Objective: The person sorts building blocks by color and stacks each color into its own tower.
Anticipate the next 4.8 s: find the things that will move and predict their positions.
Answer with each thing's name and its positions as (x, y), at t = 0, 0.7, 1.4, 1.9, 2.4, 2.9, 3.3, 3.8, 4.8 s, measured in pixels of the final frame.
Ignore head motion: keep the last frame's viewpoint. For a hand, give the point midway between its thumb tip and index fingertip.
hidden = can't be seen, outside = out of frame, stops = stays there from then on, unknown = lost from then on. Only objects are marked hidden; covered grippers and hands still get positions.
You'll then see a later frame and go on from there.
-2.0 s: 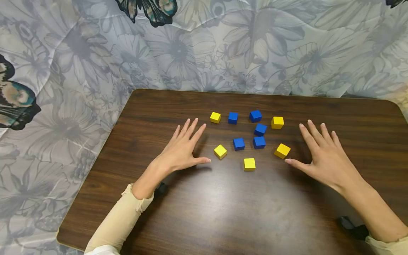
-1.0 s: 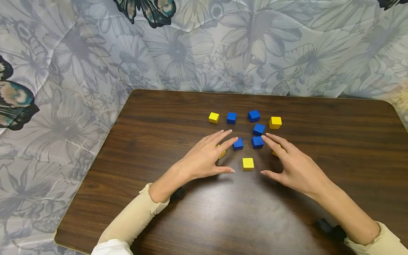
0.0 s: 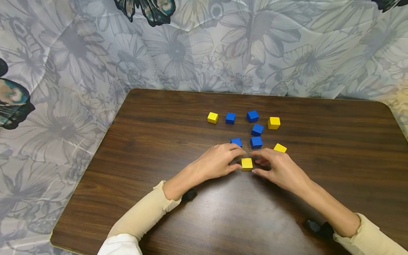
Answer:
yellow block: (247, 164) (246, 164) (248, 158) (245, 152) (228, 149) (213, 149) (201, 150) (195, 154) (194, 157)
left hand: (250, 161) (249, 164) (251, 159) (247, 152) (231, 149) (215, 149) (203, 149) (198, 154) (197, 157)
right hand: (257, 164) (255, 164) (257, 159) (254, 153) (238, 151) (220, 151) (210, 152) (204, 157) (202, 160)

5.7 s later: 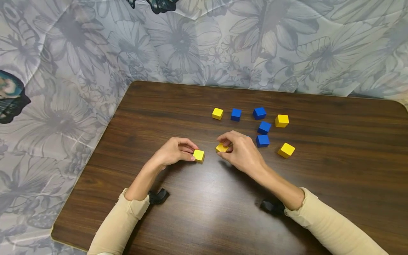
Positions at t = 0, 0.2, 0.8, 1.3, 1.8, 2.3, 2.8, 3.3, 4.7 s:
yellow block: (222, 149) (221, 148) (222, 149) (219, 150) (218, 152) (213, 156) (209, 157) stops
right hand: (223, 148) (227, 148) (228, 152) (227, 151) (226, 152) (221, 156) (217, 158) (215, 158) (233, 147)

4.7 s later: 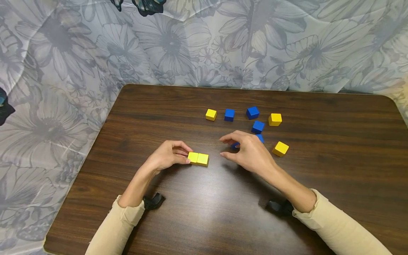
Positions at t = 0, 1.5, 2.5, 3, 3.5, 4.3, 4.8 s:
yellow block: (280, 149) (280, 149) (280, 149) (281, 148) (280, 147) (270, 142) (257, 141)
right hand: (226, 148) (271, 135) (288, 144) (286, 148) (286, 147) (275, 142) (263, 141)

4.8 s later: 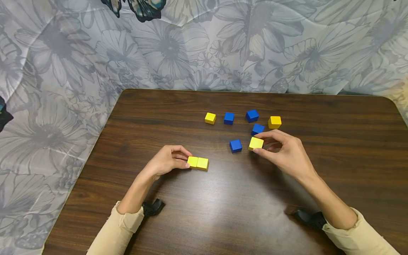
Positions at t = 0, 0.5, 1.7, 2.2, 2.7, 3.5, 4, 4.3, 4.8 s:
yellow block: (256, 145) (242, 146) (213, 151) (202, 154) (198, 156) (193, 156) (192, 157) stops
right hand: (262, 144) (248, 146) (219, 153) (209, 157) (204, 158) (200, 159) (199, 160) stops

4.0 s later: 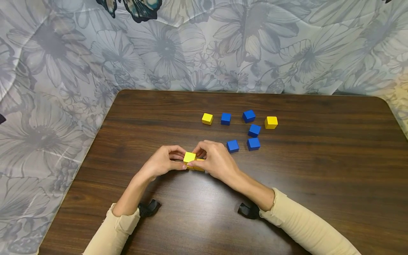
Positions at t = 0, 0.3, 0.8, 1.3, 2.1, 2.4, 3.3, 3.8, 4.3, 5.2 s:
right hand: (196, 161) (195, 162) (195, 163) (198, 156) (220, 138) (236, 129) (262, 119) (271, 116) (276, 117) (277, 121)

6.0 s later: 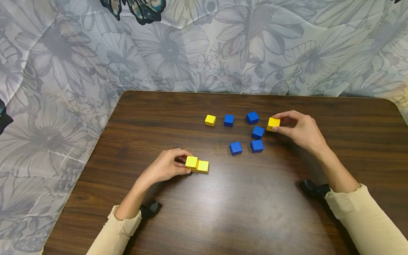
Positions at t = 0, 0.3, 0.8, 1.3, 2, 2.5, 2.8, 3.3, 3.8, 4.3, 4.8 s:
yellow block: (273, 125) (271, 127) (262, 132) (250, 140) (231, 149) (219, 155) (214, 157) (206, 159) (204, 162) stops
right hand: (280, 123) (277, 125) (268, 131) (255, 141) (235, 149) (224, 157) (219, 159) (211, 161) (209, 164) stops

